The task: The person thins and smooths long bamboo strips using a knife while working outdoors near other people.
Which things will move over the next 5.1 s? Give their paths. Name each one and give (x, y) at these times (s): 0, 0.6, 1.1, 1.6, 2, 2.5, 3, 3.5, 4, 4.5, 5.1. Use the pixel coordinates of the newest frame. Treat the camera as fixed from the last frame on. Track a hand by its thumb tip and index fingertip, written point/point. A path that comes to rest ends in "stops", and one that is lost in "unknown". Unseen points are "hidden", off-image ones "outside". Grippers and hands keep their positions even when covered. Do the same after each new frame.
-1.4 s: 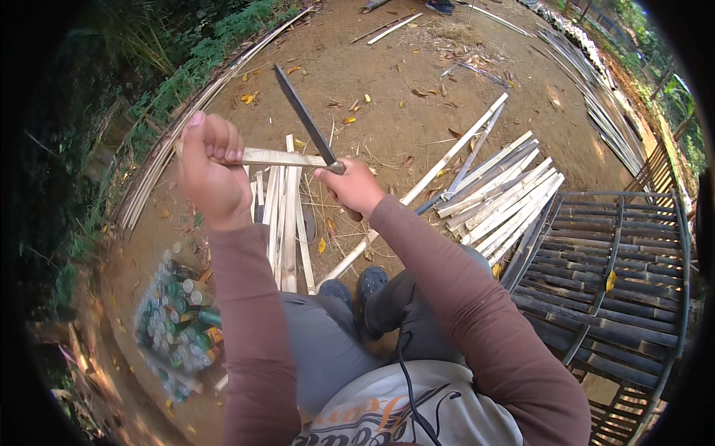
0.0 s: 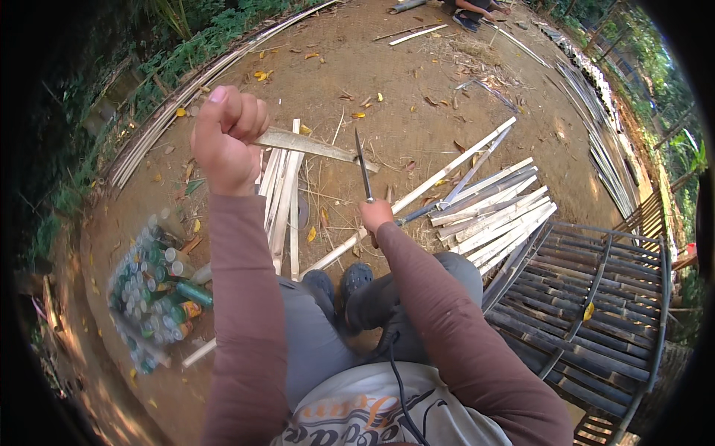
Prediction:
flat bamboo strip: (297, 143) (300, 148) (340, 164) (367, 176) (375, 181) (352, 169) (256, 240) (263, 275) (261, 278) (265, 273) (243, 232)
long-bladed knife: (365, 178) (355, 171) hidden hidden hidden hidden (411, 210) hidden hidden hidden hidden
right hand: (357, 201)/(358, 208) (353, 201)/(357, 207) (325, 235)/(327, 229) (314, 236)/(317, 232) (321, 241)/(324, 237) (339, 253)/(343, 249) (418, 208)/(423, 206) (431, 213)/(436, 214) (399, 217)/(403, 217) (400, 217)/(403, 218) (428, 202)/(429, 202)

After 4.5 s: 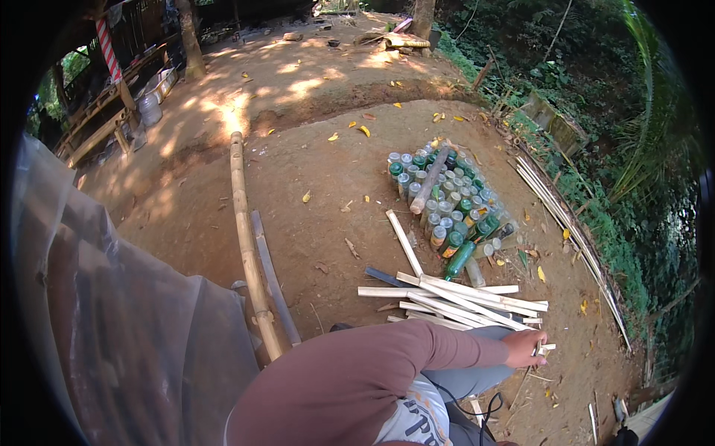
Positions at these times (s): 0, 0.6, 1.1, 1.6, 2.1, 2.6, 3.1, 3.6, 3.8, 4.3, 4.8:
flat bamboo strip: (531, 363) (551, 350) (564, 370) (583, 379) (590, 385) (566, 381) (565, 378) (582, 373) (582, 373) (583, 371) (588, 378)
long-bladed knife: hidden hidden (528, 424) (528, 420) (569, 381) (557, 367) (553, 362) (541, 375) (521, 386) (554, 367) (572, 366)
left hand: (540, 361)/(541, 343) (555, 354)/(556, 345) (558, 375)/(567, 366) (591, 384)/(581, 384) (621, 352)/(605, 361) (616, 323)/(606, 333) (617, 321)/(607, 329) (624, 321)/(606, 339) (626, 319)/(607, 336) (624, 319)/(602, 333) (623, 338)/(598, 348)
right hand: (494, 432)/(492, 434) outside (519, 436)/(512, 439) (526, 420)/(518, 423) (551, 385)/(543, 387) (533, 377)/(530, 377) (525, 376)/(521, 375) (517, 382)/(509, 382) (508, 387)/(499, 388) (531, 379)/(524, 380) (547, 378)/(540, 380)

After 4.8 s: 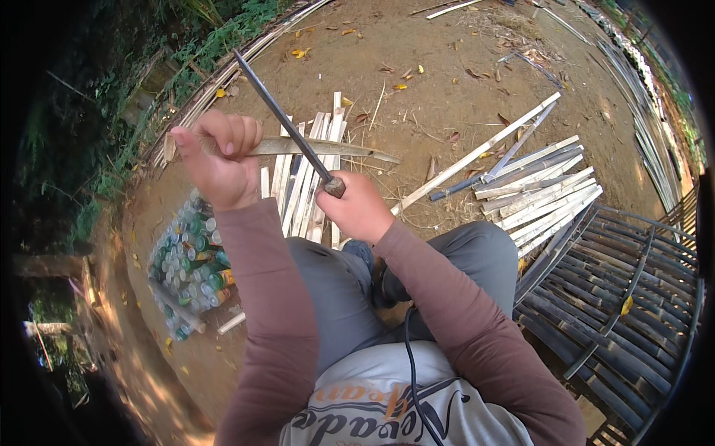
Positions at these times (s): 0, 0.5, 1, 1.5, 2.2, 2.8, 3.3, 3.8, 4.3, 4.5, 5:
flat bamboo strip: (285, 146) (322, 140) (320, 148) (319, 148) (320, 148) (318, 145) (304, 149) (302, 150) (299, 150) (306, 146) (307, 147)
long-bladed knife: (299, 140) (393, 164) (347, 162) (314, 139) (328, 143) (340, 168) hidden hidden hidden (377, 203) (342, 142)
left hand: (163, 134)/(221, 153) (161, 130)/(214, 145) (167, 131)/(194, 148) (175, 123)/(207, 145) (185, 124)/(216, 147) (181, 120)/(207, 142) (176, 130)/(204, 150) (174, 131)/(203, 152) (169, 133)/(198, 153) (175, 126)/(202, 146) (176, 123)/(205, 144)
right hand: (318, 195)/(326, 201) (382, 187)/(384, 197) (349, 186)/(351, 186) (333, 183)/(339, 184) (343, 181)/(347, 181) (342, 197)/(348, 202) (358, 235)/(363, 233) (360, 240)/(362, 237) (365, 232)/(367, 236) (392, 194)/(389, 207) (343, 180)/(352, 181)

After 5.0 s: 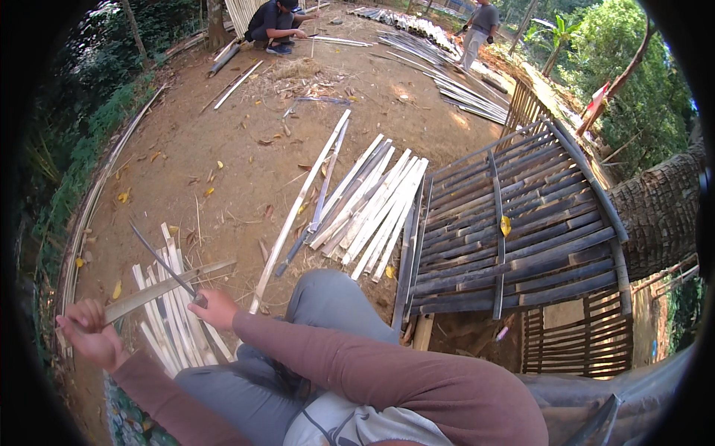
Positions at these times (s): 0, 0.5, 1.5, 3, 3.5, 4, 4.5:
long-bladed knife: (173, 274) (214, 289) hidden (165, 289) (166, 290) (162, 290) (189, 282)
right hand: (190, 306)/(199, 302) (216, 310)/(222, 313) (242, 318)/(249, 314) (194, 312)/(197, 308) (196, 315)/(200, 313) (188, 315)/(191, 311) (202, 307)/(205, 306)

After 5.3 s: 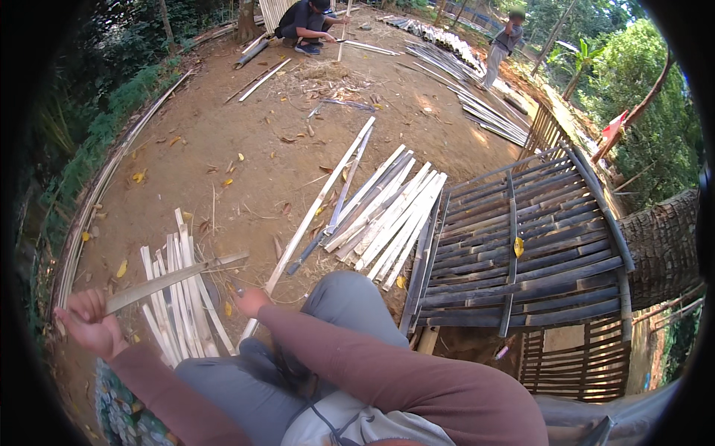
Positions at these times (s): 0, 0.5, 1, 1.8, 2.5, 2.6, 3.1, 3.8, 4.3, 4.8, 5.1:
flat bamboo strip: (151, 287) (151, 287) (129, 302) (130, 301) (129, 310) (139, 294) (150, 289) (129, 292) (128, 291) (127, 291) (125, 297)
long-bladed knife: (228, 283) (235, 286) (209, 275) (223, 271) (187, 276) (242, 267) (235, 261) (224, 250) (205, 276) (211, 257) (192, 283)
left hand: (59, 305)/(84, 319) (59, 305)/(84, 318) (52, 318)/(84, 328) (51, 320)/(83, 329) (52, 336)/(84, 341) (55, 329)/(84, 335) (61, 309)/(90, 320) (60, 295)/(71, 285) (52, 295)/(68, 294) (56, 289)/(69, 289) (52, 295)/(66, 296)
right hand: (234, 298)/(241, 297) (244, 293)/(250, 295) (224, 302)/(230, 302) (235, 294)/(241, 294) (215, 299)/(220, 297) (246, 295)/(251, 297) (256, 319)/(258, 317) (224, 271)/(228, 281) (217, 295)/(231, 306) (220, 279)/(224, 298) (205, 301)/(216, 310)

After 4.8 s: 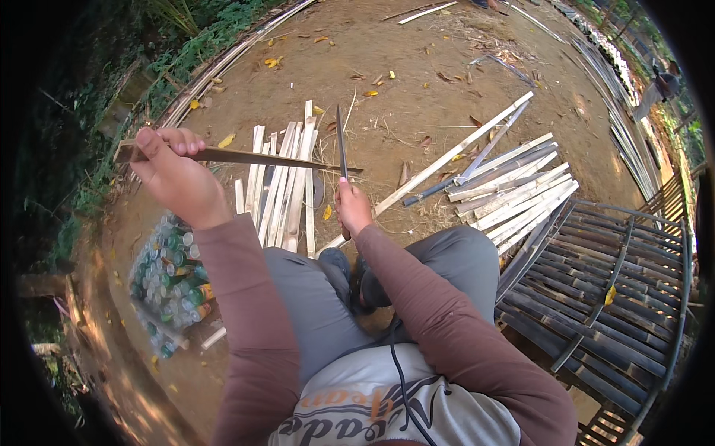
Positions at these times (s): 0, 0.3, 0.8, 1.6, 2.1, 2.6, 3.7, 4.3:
flat bamboo strip: (244, 157) (236, 164) (228, 166) (260, 169) (268, 169) (274, 166) stops
long-bladed knife: (342, 156) (310, 174) (352, 191) (322, 182) (333, 212) (343, 239) stops
left hand: (139, 134)/(160, 137) (131, 141)/(151, 145) (122, 149)/(142, 154) (138, 158)/(151, 170) (162, 150)/(176, 171) (173, 139)/(187, 162) (177, 137)/(192, 167) (178, 135)/(192, 160)
right hand: (342, 182)/(337, 202) (317, 197)/(323, 210) (350, 205)/(354, 218) (324, 201)/(329, 214) (340, 257)/(343, 250) (347, 258)/(352, 254) (348, 264)/(344, 242) (351, 267)/(345, 242)

